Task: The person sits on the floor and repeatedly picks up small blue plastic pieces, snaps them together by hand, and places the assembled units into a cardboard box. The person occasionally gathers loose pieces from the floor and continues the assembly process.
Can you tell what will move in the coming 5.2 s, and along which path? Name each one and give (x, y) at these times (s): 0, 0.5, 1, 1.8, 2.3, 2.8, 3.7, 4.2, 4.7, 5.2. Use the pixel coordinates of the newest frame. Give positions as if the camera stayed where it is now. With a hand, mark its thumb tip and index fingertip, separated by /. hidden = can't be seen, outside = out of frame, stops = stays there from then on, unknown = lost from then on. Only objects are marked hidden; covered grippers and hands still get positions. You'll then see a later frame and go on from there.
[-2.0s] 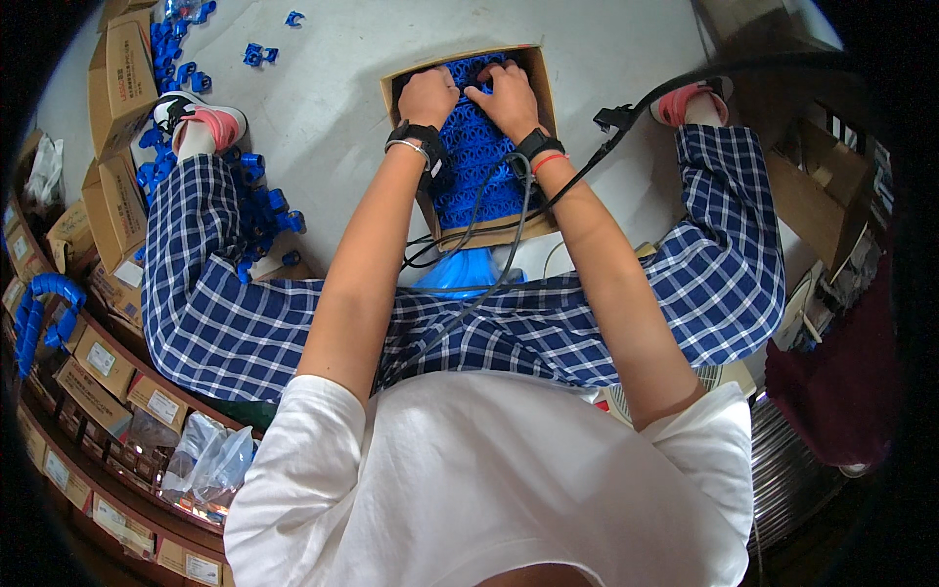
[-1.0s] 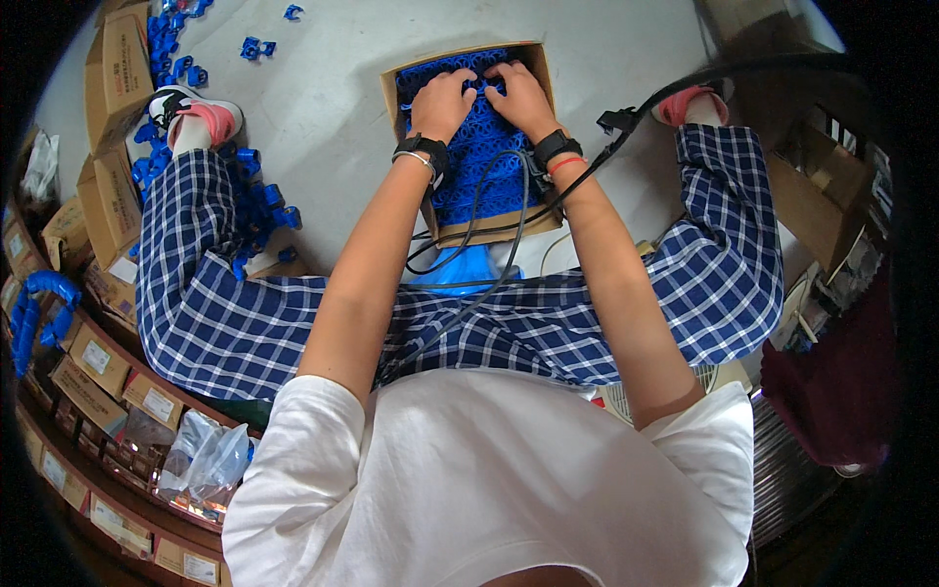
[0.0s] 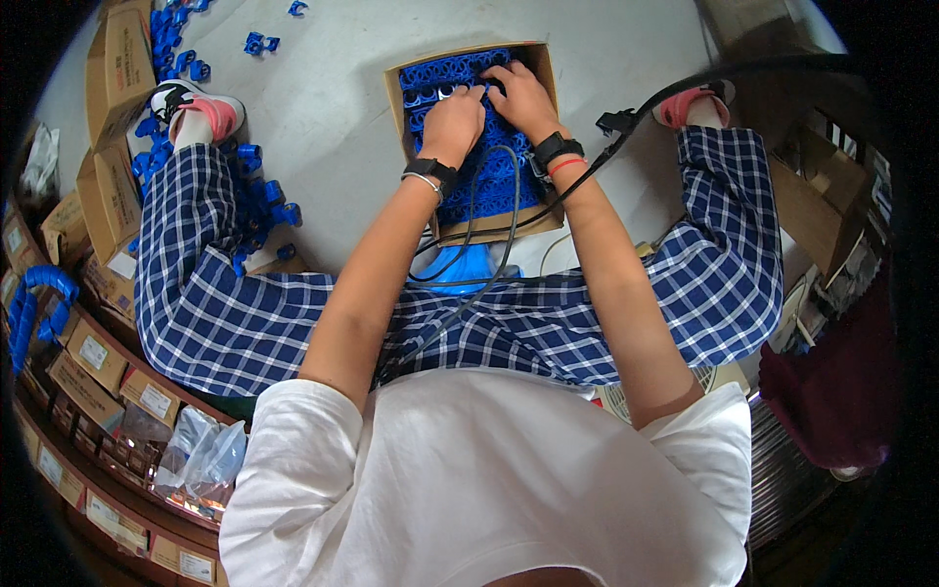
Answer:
left hand: (480, 107)/(479, 89) (479, 109)/(477, 87) (468, 95)/(470, 80) (473, 95)/(471, 82) (466, 87)/(465, 73) (464, 94)/(462, 88) (464, 92)/(461, 88) (461, 93)/(459, 85) (480, 97)/(477, 99) (429, 87)/(465, 101)
right hand: (492, 89)/(484, 75) (493, 89)/(483, 74) (493, 88)/(488, 74) (492, 88)/(487, 75) (502, 85)/(496, 75) (500, 84)/(495, 78) (487, 89)/(482, 84) (493, 87)/(482, 75) (508, 85)/(497, 70) (468, 102)/(457, 95)

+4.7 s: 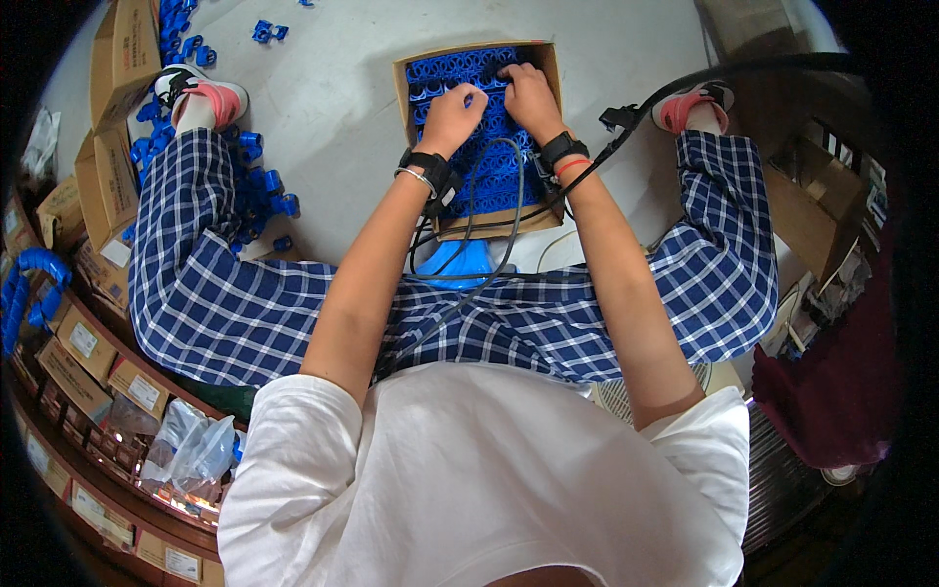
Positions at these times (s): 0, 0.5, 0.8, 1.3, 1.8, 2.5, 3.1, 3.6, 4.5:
blue plastic clip: hidden (457, 110) (461, 90) (446, 87) (444, 91) (440, 91) (437, 94) (431, 93) (426, 94)
left hand: (485, 95)/(481, 98) (435, 83)/(470, 99) (450, 89)/(466, 110) (466, 116)/(459, 119) (467, 118)/(458, 123) (466, 121)/(458, 123) (443, 119)/(416, 99) (446, 137)/(408, 105) (441, 132)/(407, 96)
right hand: (513, 85)/(502, 70) (474, 99)/(463, 92) (464, 95)/(454, 86) (447, 93)/(441, 85) (444, 93)/(443, 87) (440, 93)/(439, 87) (438, 93)/(436, 86) stops

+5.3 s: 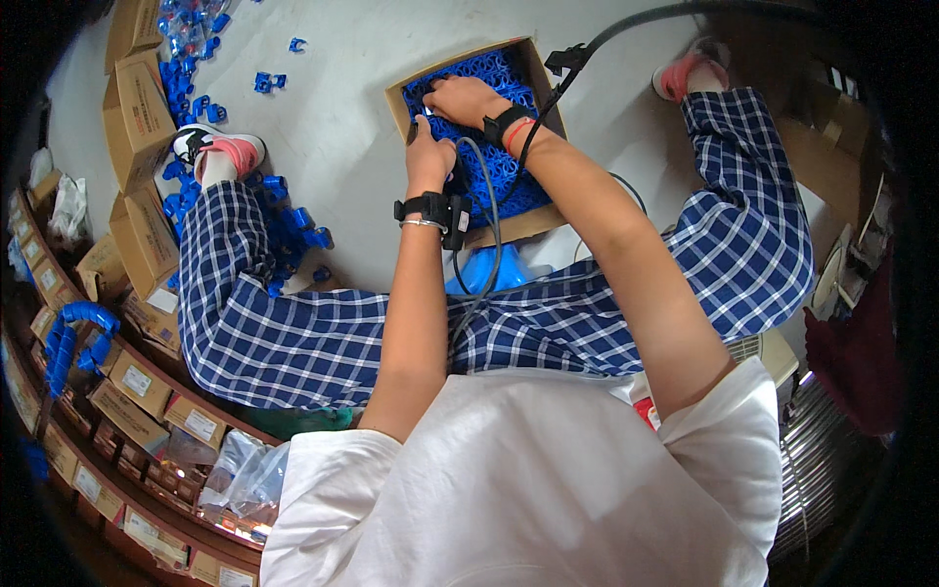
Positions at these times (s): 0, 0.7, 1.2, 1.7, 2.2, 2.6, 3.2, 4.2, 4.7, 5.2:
left hand: (446, 143)/(413, 120) (439, 123)/(432, 128) (420, 115)/(417, 128) (412, 117)/(400, 115) (408, 118)/(400, 116) (402, 111)/(397, 115) (407, 119)/(404, 114) (408, 116)/(398, 115) (412, 117)/(402, 115) (410, 108)/(412, 100)
right hand: (437, 109)/(433, 106) (433, 110)/(429, 106) (435, 110)/(430, 107) (431, 110)/(429, 106) (431, 111)/(430, 107) (431, 110)/(430, 107) (432, 111)/(427, 106) (431, 108)/(432, 107) (434, 111)/(433, 108) (484, 79)/(467, 71)

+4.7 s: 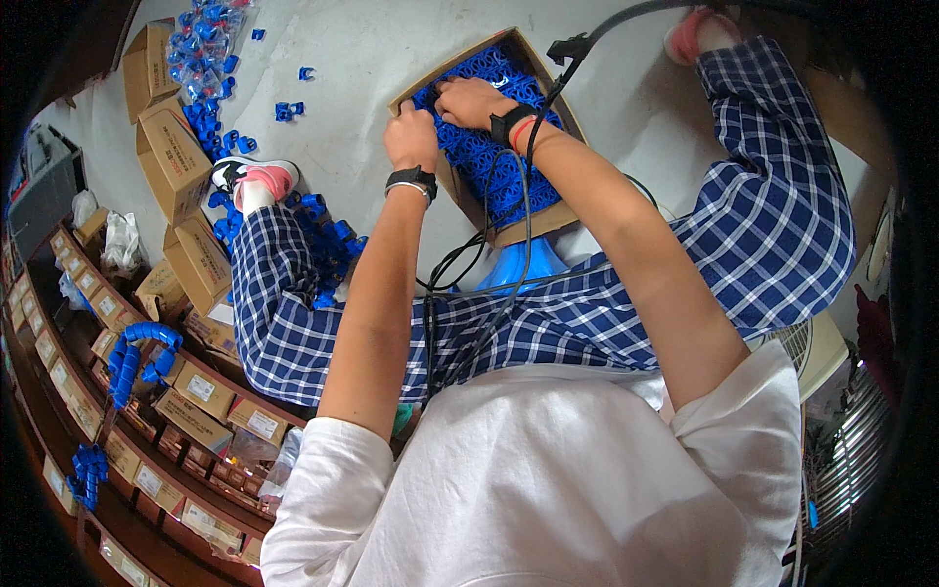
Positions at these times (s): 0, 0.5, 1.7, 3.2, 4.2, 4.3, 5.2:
left hand: (428, 127)/(419, 126) (422, 119)/(423, 111) (443, 121)/(444, 121) (457, 110)/(461, 104) (468, 105)/(468, 94) (470, 105)/(470, 95) (428, 84)/(471, 88)
right hand: (447, 118)/(447, 114) (488, 78)/(470, 74) (465, 106)/(460, 103) (481, 96)/(476, 93) (500, 88)/(490, 82) (502, 89)/(490, 85) (466, 110)/(447, 99)

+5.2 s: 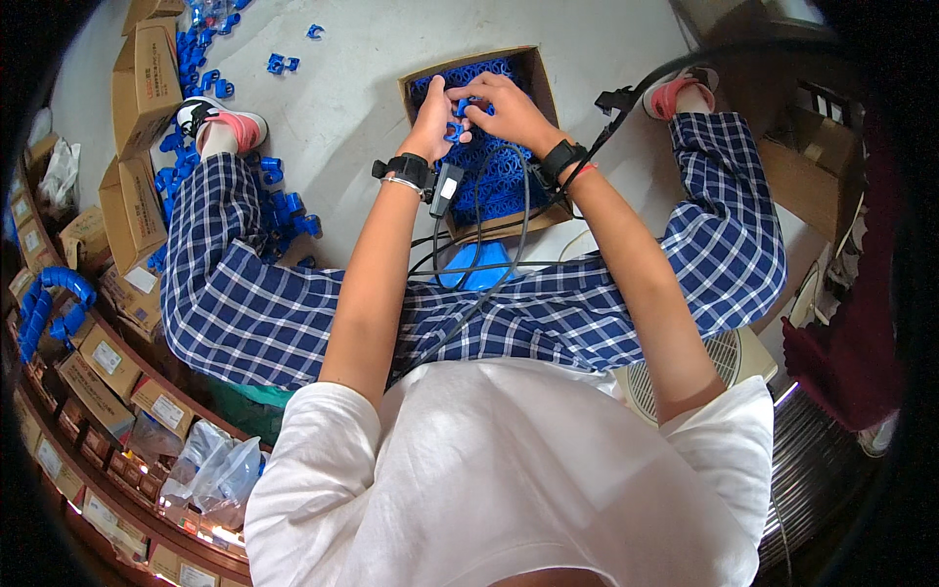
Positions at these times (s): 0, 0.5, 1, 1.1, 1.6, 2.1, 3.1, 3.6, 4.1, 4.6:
blue plastic clip: (462, 109) (509, 98) (514, 87) (512, 88) (511, 91) (510, 94) stops
left hand: (440, 77)/(476, 94) (473, 100)/(478, 101) (482, 104)/(485, 89) (484, 104)/(487, 90) (485, 103)/(491, 94) (485, 102)/(492, 95) (485, 104)/(493, 96) (487, 98)/(490, 97) stops
right hand: (472, 110)/(456, 95) (508, 108)/(505, 95) (521, 86)/(520, 86) (521, 87)/(519, 88) (522, 89)/(525, 97) (523, 93)/(520, 94) (523, 94)/(515, 91) (520, 96)/(517, 96) stops

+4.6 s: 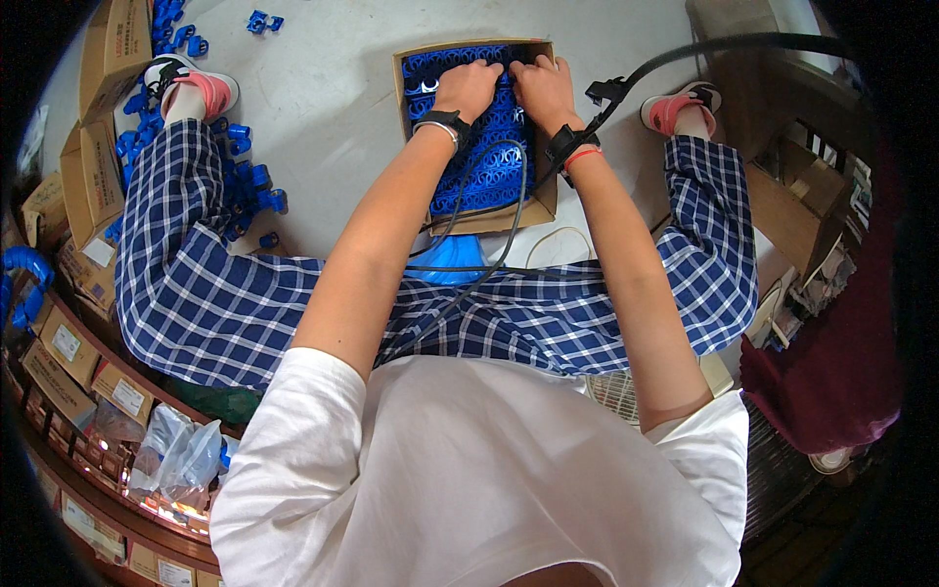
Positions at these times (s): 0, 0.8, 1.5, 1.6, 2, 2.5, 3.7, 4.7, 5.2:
blue plastic clip: hidden (440, 106) (447, 118) (448, 119) hidden hidden hidden (471, 84) (470, 85)
left hand: (493, 80)/(494, 74) (400, 65)/(443, 69) (429, 74)/(463, 84) (428, 72)/(460, 82) (447, 76)/(456, 68) (458, 83)/(456, 79) (460, 84)/(459, 79) (460, 86)/(460, 81) (460, 93)/(456, 84)
right hand: (520, 80)/(520, 78) (459, 112)/(456, 84) (460, 133)/(456, 118) (459, 134)/(455, 120) (489, 110)/(497, 96) (484, 107)/(477, 76) (477, 83)/(477, 77) (467, 95)/(483, 63) (477, 93)/(473, 74)

